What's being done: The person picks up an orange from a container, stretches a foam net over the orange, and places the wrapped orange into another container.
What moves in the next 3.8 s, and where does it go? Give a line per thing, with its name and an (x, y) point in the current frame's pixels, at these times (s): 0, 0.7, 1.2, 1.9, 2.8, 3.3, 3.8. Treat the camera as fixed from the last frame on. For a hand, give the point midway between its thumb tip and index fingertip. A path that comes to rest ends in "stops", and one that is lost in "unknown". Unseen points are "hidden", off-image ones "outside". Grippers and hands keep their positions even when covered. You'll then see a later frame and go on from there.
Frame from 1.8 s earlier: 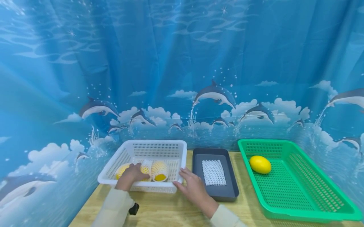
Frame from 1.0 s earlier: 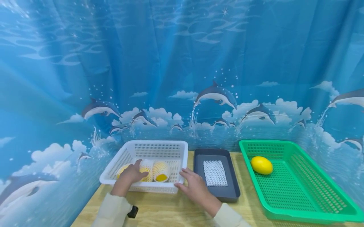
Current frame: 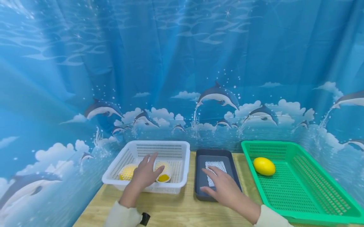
left hand: (159, 160) (182, 165) (202, 170) (231, 180) (261, 192) (266, 195) (267, 197)
right hand: (201, 179) (229, 173) (247, 164) (263, 158) (267, 153) (265, 155) (264, 159)

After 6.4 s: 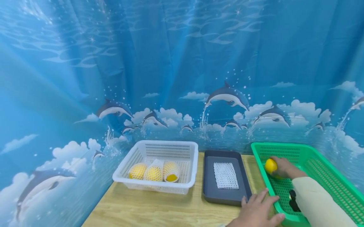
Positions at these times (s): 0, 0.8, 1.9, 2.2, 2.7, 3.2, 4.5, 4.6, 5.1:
yellow-orange citrus fruit: hidden (276, 159) (268, 161) (267, 166) (257, 174) (242, 187) (230, 185) stops
left hand: (282, 205) (283, 206) (282, 206) (279, 206) (246, 182) (235, 176) (228, 181) (228, 182) (227, 184)

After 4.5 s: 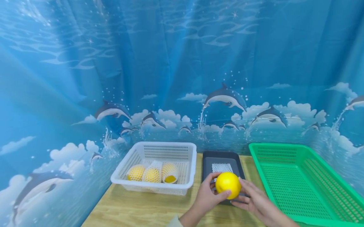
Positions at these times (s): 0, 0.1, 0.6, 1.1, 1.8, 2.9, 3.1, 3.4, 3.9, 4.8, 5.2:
yellow-orange citrus fruit: (228, 185) (227, 186) (227, 186) (226, 189) (223, 196) (221, 213) (221, 216) stops
left hand: (226, 181) (227, 182) (226, 184) (217, 178) (221, 189) (219, 210) (218, 212) stops
right hand: (238, 180) (236, 180) (232, 180) (229, 182) (222, 194) (221, 212) (221, 215) stops

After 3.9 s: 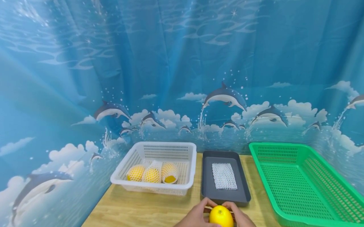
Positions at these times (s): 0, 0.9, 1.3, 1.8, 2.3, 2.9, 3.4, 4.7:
right hand: (221, 217) (220, 216) (220, 216) (221, 210) (220, 180) (219, 166) (216, 165) (224, 184)

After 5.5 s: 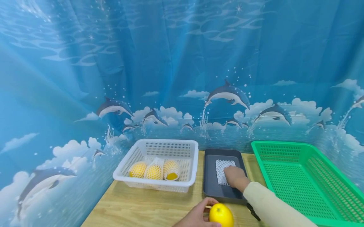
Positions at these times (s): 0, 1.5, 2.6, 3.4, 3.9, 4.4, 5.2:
white foam net sleeve: (224, 171) (216, 181) (214, 179) (217, 167) (212, 169) (215, 170) (217, 178)
left hand: (219, 212) (213, 184) (208, 178) (209, 179) (211, 181) (209, 174) (212, 178)
right hand: (229, 178) (220, 177) (219, 177) (218, 173) (216, 174) (217, 177) (220, 180)

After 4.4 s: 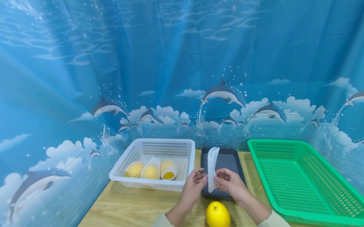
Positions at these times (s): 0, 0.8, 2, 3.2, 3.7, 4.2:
white foam net sleeve: (212, 169) (214, 176) (214, 177) (213, 183) (214, 189) (216, 195)
left hand: (205, 173) (209, 177) (209, 181) (205, 185) (205, 193) (204, 199)
right hand: (214, 175) (217, 178) (217, 175) (221, 186) (224, 193) (226, 200)

